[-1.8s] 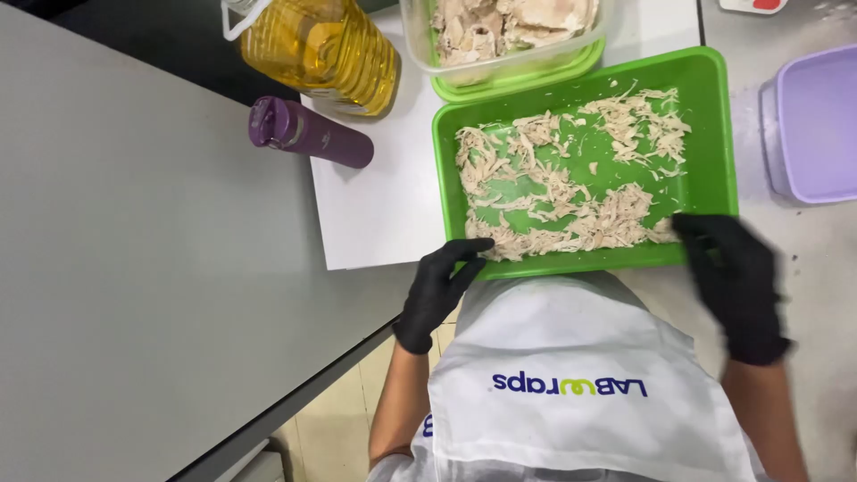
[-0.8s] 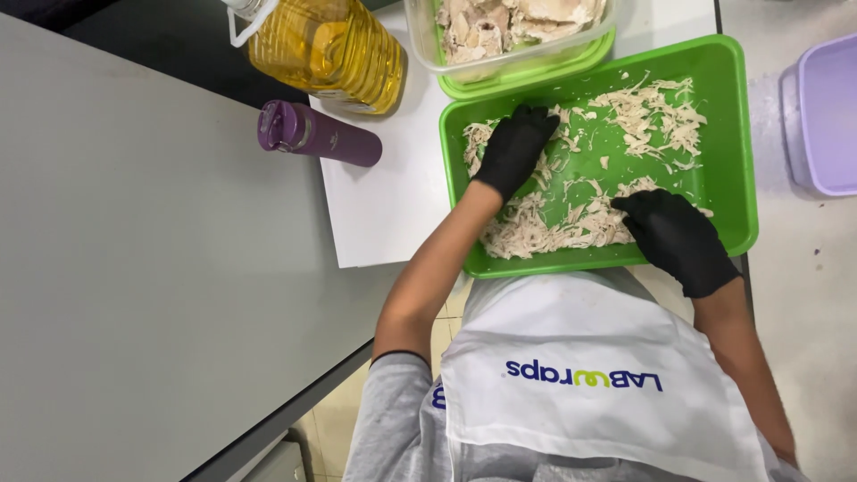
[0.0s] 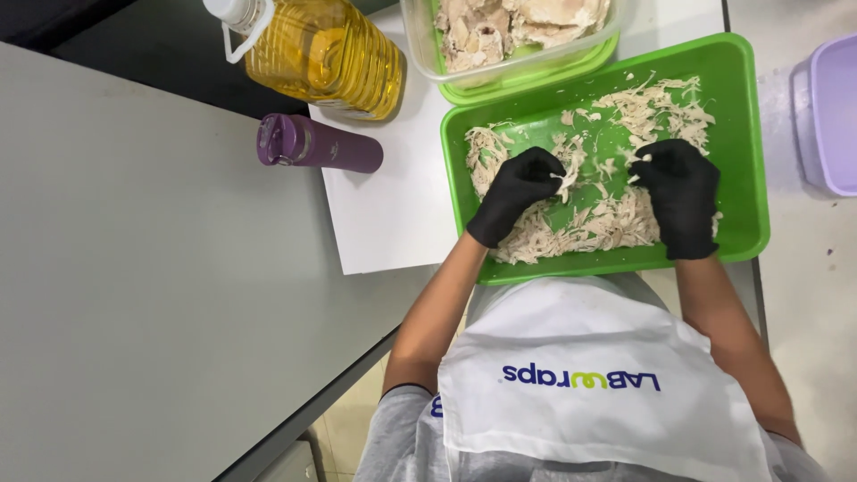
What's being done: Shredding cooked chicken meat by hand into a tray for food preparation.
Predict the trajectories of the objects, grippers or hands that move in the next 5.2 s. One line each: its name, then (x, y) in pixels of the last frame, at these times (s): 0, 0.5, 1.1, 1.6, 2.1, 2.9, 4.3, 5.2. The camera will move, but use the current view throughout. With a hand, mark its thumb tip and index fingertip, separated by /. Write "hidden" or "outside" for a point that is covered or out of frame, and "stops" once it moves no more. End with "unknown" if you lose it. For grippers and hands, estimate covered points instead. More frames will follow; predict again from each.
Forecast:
large cooked chicken breast piece: (558, 13) (558, 13) outside outside (570, 162) (500, 185) stops
left hand: (559, 185)/(561, 175) (565, 203)/(560, 174) (557, 10)/outside outside (569, 180)/(553, 148) (571, 181)/(548, 155) (576, 163)/(573, 151) (587, 173)/(590, 162)
right hand: (633, 166)/(639, 155) (620, 187)/(616, 162) (624, 188)/(624, 157) (624, 177)/(627, 145) (586, 159)/(588, 142) (592, 176)/(586, 155) (588, 183)/(599, 176) (632, 171)/(632, 150)

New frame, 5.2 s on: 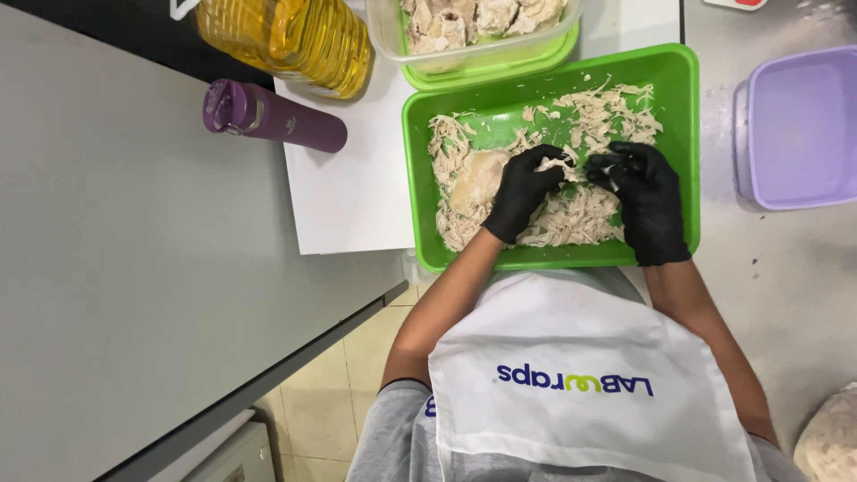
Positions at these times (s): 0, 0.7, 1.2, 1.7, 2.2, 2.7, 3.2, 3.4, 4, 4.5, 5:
small cooked chicken chunk: (562, 166) (582, 166) (595, 154) (543, 165) (545, 155) (546, 171) (555, 161) (564, 149) (591, 149) (583, 140) (572, 131)
left hand: (564, 171)/(566, 160) (576, 165)/(578, 141) (557, 164)/(562, 150) (556, 176)/(557, 156) (544, 153)/(555, 146) (540, 152)/(556, 146) (560, 160)/(567, 138) (563, 155)/(575, 131) (594, 147)/(584, 150) (565, 143)/(570, 127) (552, 126)/(562, 104)
right hand: (607, 172)/(608, 151) (583, 179)/(590, 157) (601, 160)/(597, 142) (554, 170)/(563, 123) (563, 159)/(570, 148) (571, 170)/(579, 161) (567, 174)/(570, 154) (567, 177)/(570, 144) (599, 165)/(594, 129) (609, 148)/(598, 128) (599, 137)/(597, 112)

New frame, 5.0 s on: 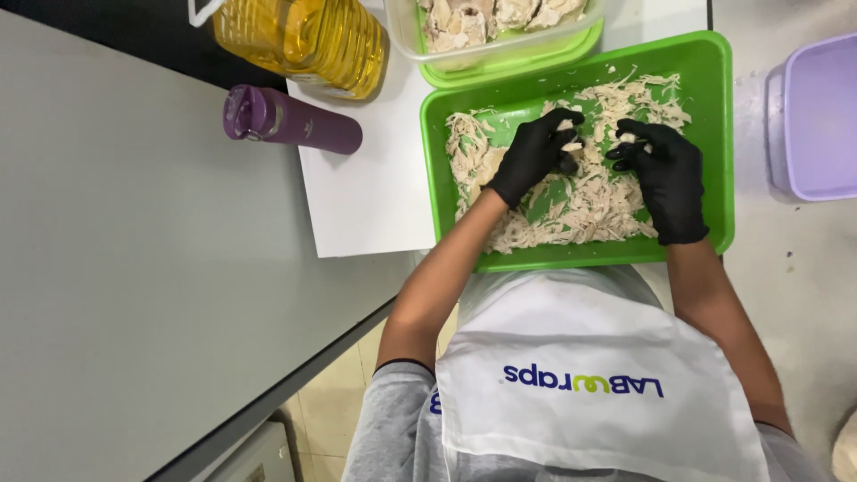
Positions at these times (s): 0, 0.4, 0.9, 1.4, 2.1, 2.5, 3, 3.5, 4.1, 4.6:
large cooked chicken breast piece: (490, 166) (490, 166) (513, 163) (539, 160) (555, 146) (546, 160) (520, 159) (488, 168) stops
small cooked chicken chunk: (596, 142) (590, 139) (575, 147) hidden hidden hidden hidden hidden hidden hidden
medium cooked chicken chunk: hidden hidden hidden hidden hidden hidden (593, 169) (585, 149) (580, 154) (590, 164)
left hand: (575, 136)/(585, 114) (575, 147)/(580, 138) (557, 144)/(560, 115) (539, 184)/(530, 139) (542, 142)/(546, 135) (558, 148)/(549, 134) (520, 142)/(512, 131) (576, 167)/(565, 130) (557, 152)/(556, 128) (567, 159)/(573, 135)
right hand: (625, 148)/(622, 123) (584, 152)/(588, 125) (607, 141)/(615, 139) (540, 177)/(539, 135) (542, 178)/(568, 125) (557, 186)/(565, 138) (585, 183)/(587, 139) (591, 164)/(587, 140) (568, 170)/(578, 146) (607, 156)/(608, 140)

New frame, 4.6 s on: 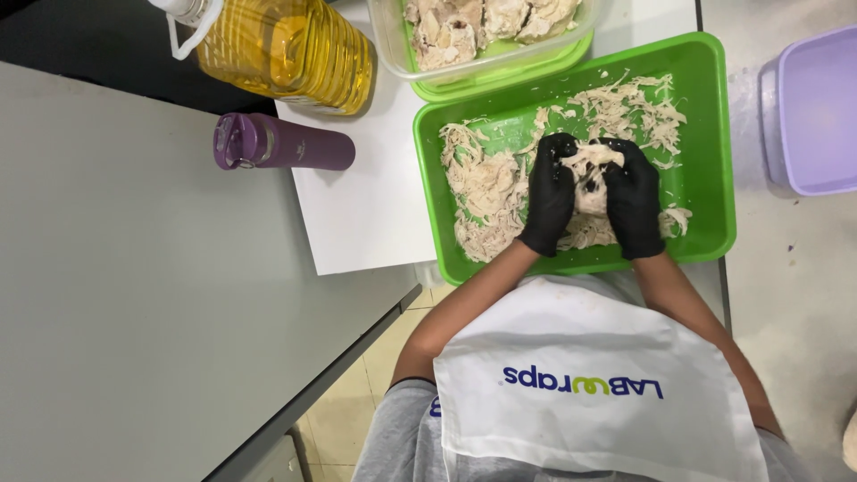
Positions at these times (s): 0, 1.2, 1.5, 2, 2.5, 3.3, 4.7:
medium cooked chicken chunk: (591, 171) (592, 178) (595, 173) (592, 174) (594, 169) (587, 163) (611, 170)
left hand: (567, 167)/(572, 143) (582, 171)/(577, 141) (596, 175)/(597, 152) (560, 153)/(567, 125) (588, 155)/(584, 144) (584, 147)/(581, 135) (593, 169)/(599, 166)
right hand: (608, 163)/(608, 146) (591, 173)/(592, 156) (603, 160)/(612, 154) (613, 164)/(601, 148) (595, 164)/(605, 147) (579, 179)/(583, 159) (608, 155)/(617, 146)

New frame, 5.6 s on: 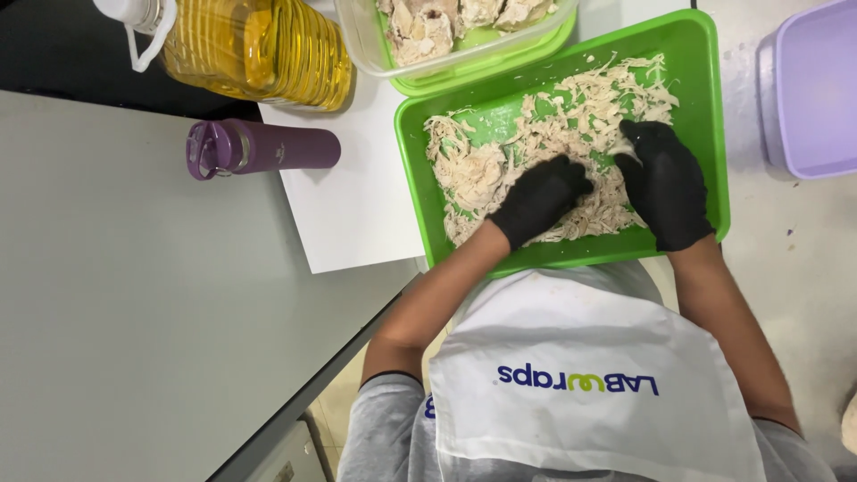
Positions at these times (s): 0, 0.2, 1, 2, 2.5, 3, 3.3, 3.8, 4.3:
medium cooked chicken chunk: hidden hidden (596, 180) (585, 186) (596, 160) (582, 150) (581, 157) (581, 152) (580, 167)
left hand: (583, 190)/(588, 182) (581, 189)/(589, 178) (588, 188)/(598, 169) (561, 147)/(559, 136) (597, 175)/(588, 143) (573, 158)/(575, 136) (582, 165)/(578, 142) (552, 142)/(556, 120) (591, 169)/(591, 144)
right hand: (622, 158)/(626, 124) (618, 165)/(619, 139) (604, 178)/(599, 169) (572, 192)/(574, 177) (626, 144)/(616, 129) (579, 157)/(582, 141) (595, 142)/(598, 140) (571, 164)/(576, 140) (608, 130)/(600, 165)

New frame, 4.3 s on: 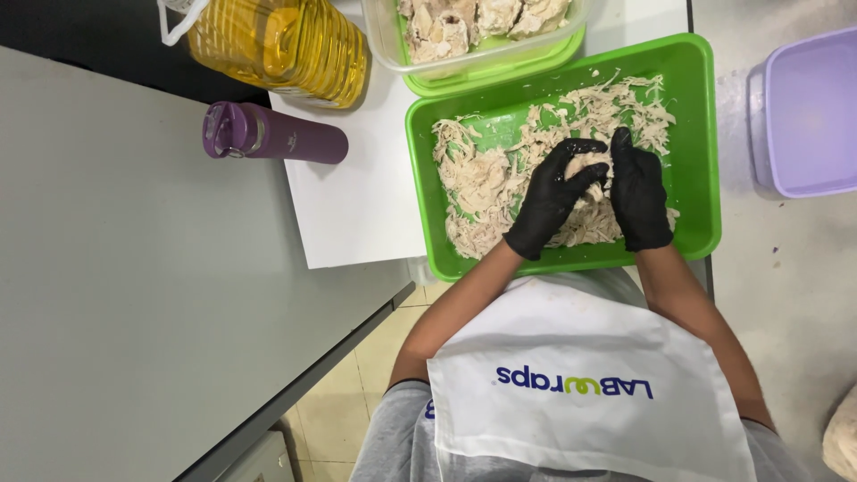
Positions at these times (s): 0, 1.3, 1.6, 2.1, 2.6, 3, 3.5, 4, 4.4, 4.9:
medium cooked chicken chunk: (589, 170) (569, 182) (563, 166) (576, 163) (583, 161) (582, 163) (576, 163) (596, 163) (592, 168) (589, 153)
left hand: (602, 171)/(602, 147) (578, 180)/(586, 154) (560, 158)/(571, 139) (582, 169)/(581, 148) (590, 173)/(586, 150) (581, 167)/(581, 151) (569, 161)/(572, 131) (585, 151)/(585, 145) (598, 168)/(599, 152) (568, 146)/(583, 123)
right hand: (617, 135)/(607, 170) (590, 178)/(591, 187) (627, 160)/(605, 155) (594, 179)/(600, 176) (609, 169)/(618, 154) (593, 174)/(596, 150) (605, 173)/(608, 137) (601, 168)/(602, 153) (621, 160)/(619, 157) (580, 179)/(594, 155)

